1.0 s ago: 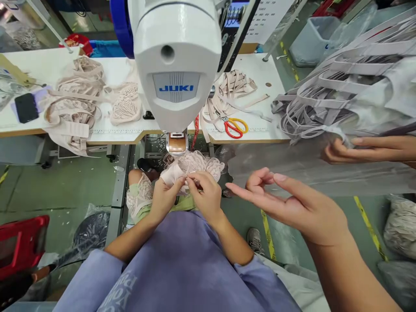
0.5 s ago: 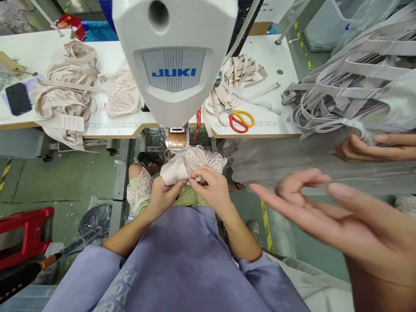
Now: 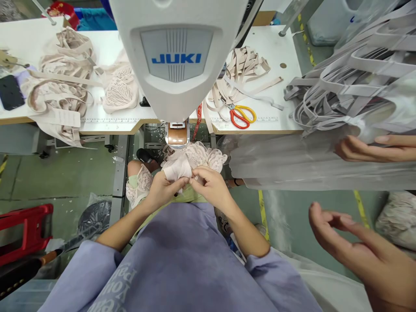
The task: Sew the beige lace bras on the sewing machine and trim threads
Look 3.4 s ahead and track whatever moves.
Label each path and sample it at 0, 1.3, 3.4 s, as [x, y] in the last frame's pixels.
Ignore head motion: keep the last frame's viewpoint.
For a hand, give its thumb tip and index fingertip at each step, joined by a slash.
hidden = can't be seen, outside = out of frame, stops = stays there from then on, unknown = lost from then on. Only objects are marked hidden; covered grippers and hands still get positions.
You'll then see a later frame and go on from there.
beige lace bra: [190, 163] [192, 163] [175, 147]
left hand: [188, 178]/[187, 183] [191, 179]/[184, 184] [167, 159]/[174, 146]

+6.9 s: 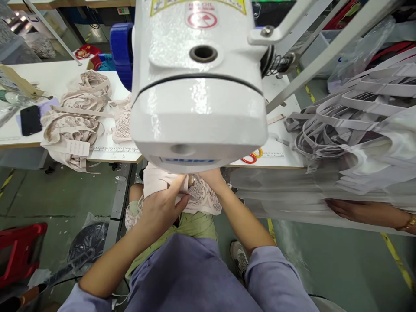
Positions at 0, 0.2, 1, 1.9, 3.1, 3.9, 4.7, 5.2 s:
red and yellow scissors: [251, 157] [251, 157] [251, 157] [251, 157] [200, 238] [195, 236] [191, 229] [223, 178]
beige lace bra: [185, 189] [186, 190] [201, 212] [190, 205] [186, 207] [182, 208] [184, 204] [192, 203]
left hand: [183, 194]/[182, 174] [183, 196]/[177, 174] [196, 246]/[205, 230] [184, 214]/[185, 224] [174, 206]/[174, 216] [171, 207]/[169, 216] [172, 206]/[170, 217] [172, 201]/[168, 212]

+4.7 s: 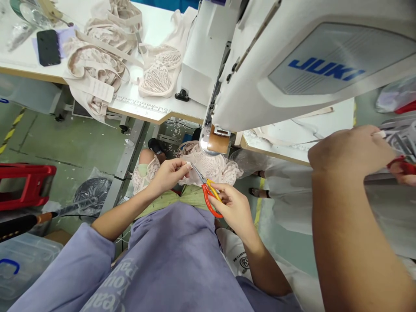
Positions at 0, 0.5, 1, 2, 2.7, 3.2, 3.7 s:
red and yellow scissors: [208, 190] [249, 153] [264, 115] [286, 119] stops
beige lace bra: [205, 167] [214, 168] [227, 170] [214, 172] [222, 174] [226, 173] [219, 168]
left hand: [193, 165]/[187, 177] [194, 161]/[186, 172] [206, 161]/[196, 167] [194, 169]/[190, 166] [188, 218]/[204, 168] [195, 206]/[205, 159] [207, 205]/[213, 160]
right hand: [209, 197]/[210, 187] [245, 157]/[250, 151] [268, 114]/[271, 112] unknown

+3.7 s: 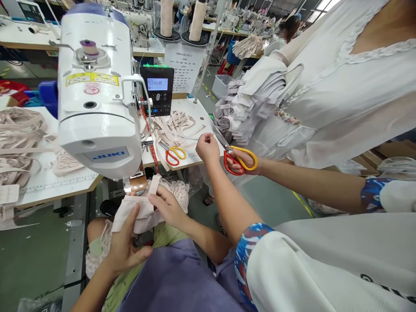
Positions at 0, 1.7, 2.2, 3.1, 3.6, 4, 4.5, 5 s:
beige lace bra: [144, 209] [138, 201] [138, 199] [137, 199] [136, 199] [136, 199] [145, 203] [160, 208]
left hand: [151, 246]/[137, 206] [140, 209]/[138, 188] [141, 209]/[139, 188] [139, 212]/[134, 191] [142, 210]/[138, 190] [145, 211]/[139, 189] [158, 221]/[143, 200] [154, 234]/[157, 219]

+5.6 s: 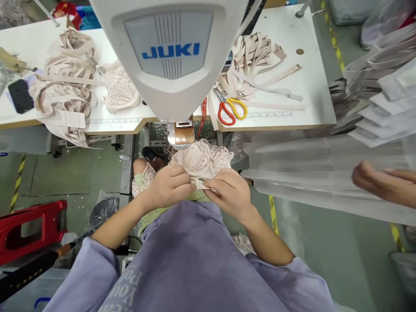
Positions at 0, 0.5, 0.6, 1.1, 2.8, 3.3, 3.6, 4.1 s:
beige lace bra: [197, 167] [198, 166] [197, 166] [197, 165] [202, 168] [190, 163] stops
left hand: [194, 185]/[191, 191] [194, 186]/[191, 193] [194, 186]/[190, 194] [193, 188]/[190, 195] [182, 177]/[186, 161] [183, 176]/[180, 163] [184, 175]/[180, 164] [183, 172]/[180, 162]
right hand: [205, 185]/[206, 188] [204, 187]/[205, 189] [203, 187]/[204, 189] [203, 188]/[199, 189] [250, 162]/[254, 159] [182, 153]/[193, 144] stops

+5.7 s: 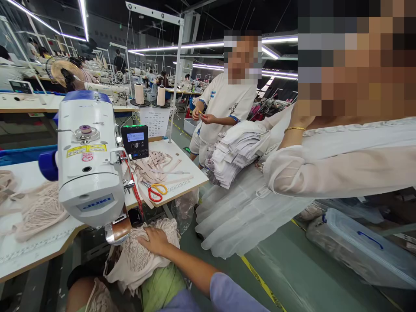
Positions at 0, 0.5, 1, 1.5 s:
beige lace bra: [138, 260] [138, 258] [146, 246] [146, 246]
beige lace bra: [99, 298] [99, 298] [131, 302] [159, 273]
right hand: [138, 240]/[144, 231] [137, 242]/[143, 229] outside [171, 274]/[181, 270]

